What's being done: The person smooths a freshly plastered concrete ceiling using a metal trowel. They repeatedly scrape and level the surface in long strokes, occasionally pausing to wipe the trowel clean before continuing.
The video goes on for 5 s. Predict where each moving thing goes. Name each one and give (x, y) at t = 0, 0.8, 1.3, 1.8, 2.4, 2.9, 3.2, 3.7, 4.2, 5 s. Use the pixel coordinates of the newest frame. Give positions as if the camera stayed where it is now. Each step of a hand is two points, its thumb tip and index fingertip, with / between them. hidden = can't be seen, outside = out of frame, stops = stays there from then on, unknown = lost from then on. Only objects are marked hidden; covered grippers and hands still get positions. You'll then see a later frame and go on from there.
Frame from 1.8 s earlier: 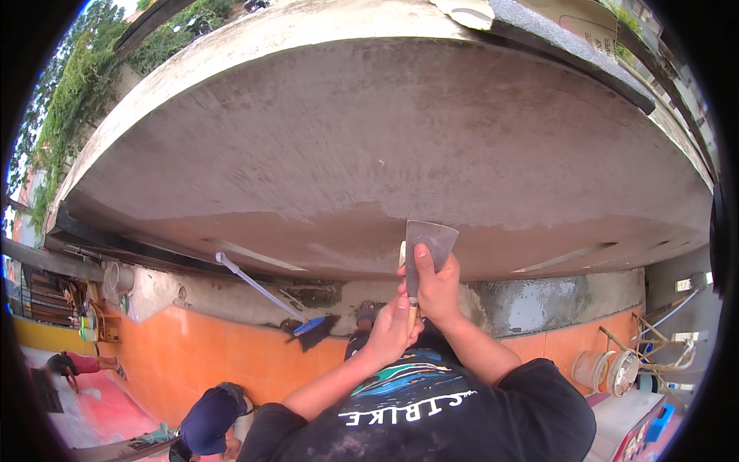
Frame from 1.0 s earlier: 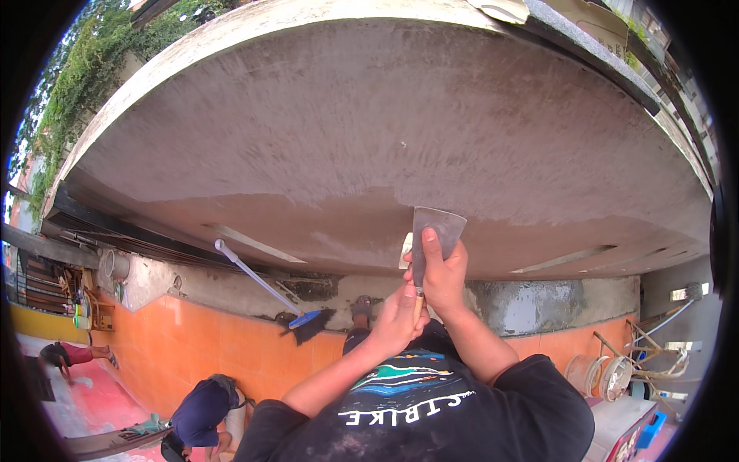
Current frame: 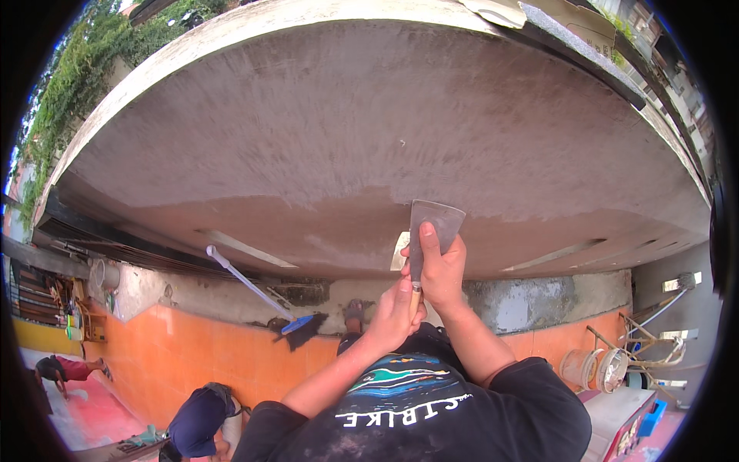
metal scraper trowel with wooden handle: (430, 238) (429, 232) (430, 236) (430, 233) (427, 240) (427, 248) (423, 248) (448, 274) (424, 250) (425, 247)
left hand: (404, 276)/(422, 296) (404, 270)/(421, 292) (405, 270)/(424, 290) (404, 266)/(422, 286) (401, 267)/(423, 288) (402, 275)/(423, 301) (401, 278)/(417, 305) (394, 279)/(398, 278) (435, 246)/(441, 265) (441, 241)/(441, 265)
right hand: (429, 220)/(415, 232) (427, 214)/(414, 229) (429, 213)/(415, 229) (429, 214)/(418, 230) (429, 215)/(416, 230) (427, 229)/(414, 243) (427, 236)/(414, 241) (436, 300)/(419, 295) (435, 302)/(419, 282) (448, 314)/(428, 295)

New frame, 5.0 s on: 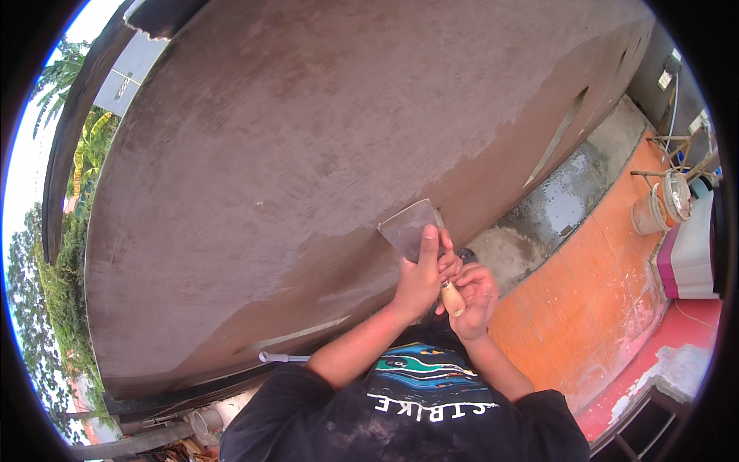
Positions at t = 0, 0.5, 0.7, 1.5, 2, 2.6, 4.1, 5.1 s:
metal scraper trowel with wooden handle: (421, 240) (421, 234) (421, 240) (412, 217) (410, 216) (402, 216) (412, 228) (420, 241)
left hand: (428, 225)/(448, 246) (435, 220)/(452, 243) (432, 227)/(449, 249) (417, 211)/(443, 236) (410, 207)/(440, 235) (411, 211)/(442, 237) (419, 213)/(441, 244) (424, 228)/(447, 258)
right hand: (490, 287)/(460, 280) (493, 285)/(458, 279) (488, 287)/(458, 285) (497, 282)/(460, 276) (494, 287)/(458, 279) (482, 279)/(449, 276) (463, 276)/(442, 278) (471, 292)/(455, 293)

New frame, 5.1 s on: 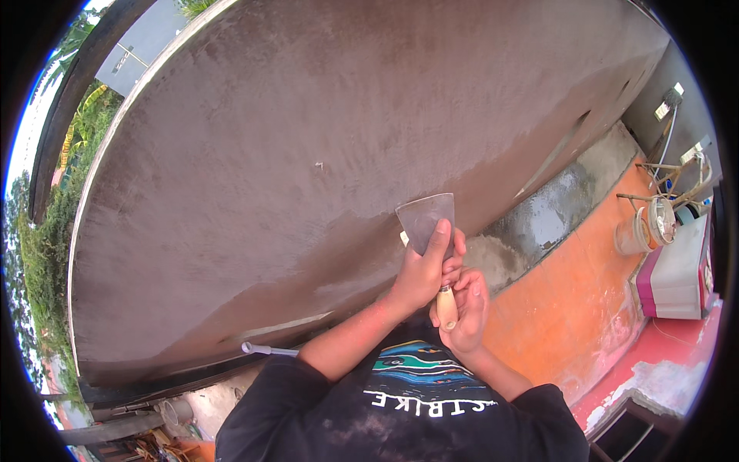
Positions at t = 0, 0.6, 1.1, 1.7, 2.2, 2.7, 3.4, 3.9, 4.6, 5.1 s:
metal scraper trowel with wooden handle: (432, 234) (426, 237) (433, 228) (434, 222) (430, 238) (430, 235) (433, 229) (434, 234) (442, 234) (448, 223)
left hand: (441, 221)/(458, 252) (441, 220)/(462, 253) (442, 213)/(458, 245) (443, 212)/(463, 245) (441, 219)/(460, 252) (441, 219)/(459, 250) (446, 214)/(466, 246) (447, 215)/(463, 249) (451, 217)/(469, 253) (456, 212)/(472, 249)

